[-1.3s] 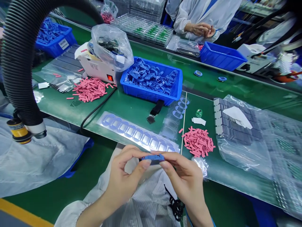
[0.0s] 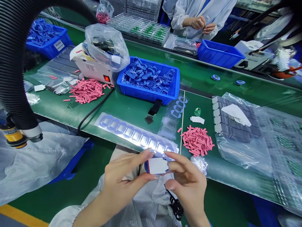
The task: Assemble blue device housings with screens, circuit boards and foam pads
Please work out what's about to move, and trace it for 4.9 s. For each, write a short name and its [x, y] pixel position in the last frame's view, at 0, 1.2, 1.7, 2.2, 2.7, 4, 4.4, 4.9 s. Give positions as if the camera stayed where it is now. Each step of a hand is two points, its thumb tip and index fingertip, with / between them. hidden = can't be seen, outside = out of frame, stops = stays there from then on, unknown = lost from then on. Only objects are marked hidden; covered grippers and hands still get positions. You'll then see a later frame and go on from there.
blue device housing: [156, 166] [164, 168] [162, 163] [161, 165] [159, 163] [162, 172] [163, 172] [167, 172]
green circuit board: [198, 112] [198, 112] [198, 104] [173, 155] [181, 161] [166, 172] [166, 173] [169, 170]
left hand: [153, 174]/[153, 152] [164, 159]/[170, 149] [159, 158]/[165, 151] [156, 162]/[163, 153] [154, 162]/[159, 149] [165, 186]/[163, 161] [167, 184]/[162, 161] [168, 178]/[168, 165]
right hand: [161, 175]/[166, 153] [200, 126]/[196, 122] [195, 104]/[198, 104] [176, 160]/[170, 150] [179, 168]/[178, 150] [170, 180]/[167, 163] [172, 179]/[168, 166] [173, 189]/[175, 166]

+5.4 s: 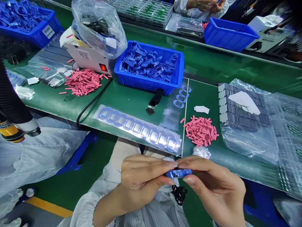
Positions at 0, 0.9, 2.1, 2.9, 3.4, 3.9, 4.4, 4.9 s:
blue device housing: [178, 173] [171, 160] [215, 67] hidden hidden hidden hidden hidden
green circuit board: [178, 171] [171, 161] [216, 65] hidden hidden hidden hidden hidden
dark square screen: [150, 110] [150, 110] [150, 110] [150, 110] [150, 110] [149, 112] [164, 163] [190, 178]
left hand: [180, 182]/[187, 166] [171, 173]/[174, 151] unknown
right hand: [184, 173]/[181, 169] [182, 169]/[176, 150] [220, 58]/[227, 51] unknown

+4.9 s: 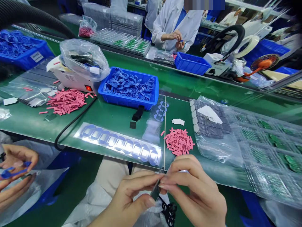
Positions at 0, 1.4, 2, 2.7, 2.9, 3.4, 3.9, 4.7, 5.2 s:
dark square screen: [156, 190] [153, 170] [156, 180] [161, 196] [161, 196] [162, 200] [159, 188] [160, 202] [165, 174]
left hand: [157, 200]/[166, 175] [158, 168]/[156, 160] [166, 188]/[168, 178] [164, 208]/[171, 183] [167, 209]/[170, 179] [171, 215]/[171, 189] [166, 197]/[162, 176] [157, 196]/[168, 175] [154, 153]/[160, 148]
right hand: [167, 178]/[164, 185] [189, 165]/[190, 168] [163, 189]/[158, 179] [173, 184]/[171, 191] [170, 183]/[167, 190] [171, 185]/[168, 194] [182, 197]/[177, 203] [174, 205]/[165, 177] [179, 186]/[169, 167]

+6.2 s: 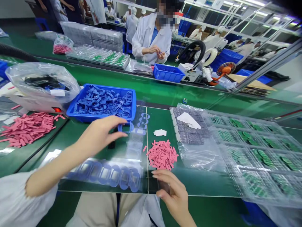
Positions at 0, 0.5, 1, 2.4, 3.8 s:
dark square screen: [163, 186] [136, 209] [132, 222] [118, 199] outside
blue device housing: [124, 128] [136, 209] [132, 222] [118, 199] outside
white backing pad: hidden hidden hidden [161, 133] [142, 220]
left hand: [124, 133]/[124, 123] [133, 218]/[137, 185] outside/[127, 191] [110, 200]/[122, 185] outside
right hand: [158, 196]/[154, 179] [144, 226]/[144, 198] outside/[139, 203] [154, 132]/[158, 132] outside/[131, 214]

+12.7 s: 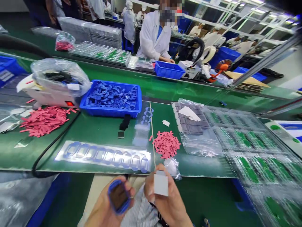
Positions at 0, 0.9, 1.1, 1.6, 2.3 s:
white backing pad: [161, 184] [170, 175] [175, 177] [162, 195] [146, 189]
right hand: [170, 188]/[154, 175] [176, 172]/[161, 179] [188, 177]/[168, 172] [164, 213]/[158, 195] [163, 210]/[154, 185]

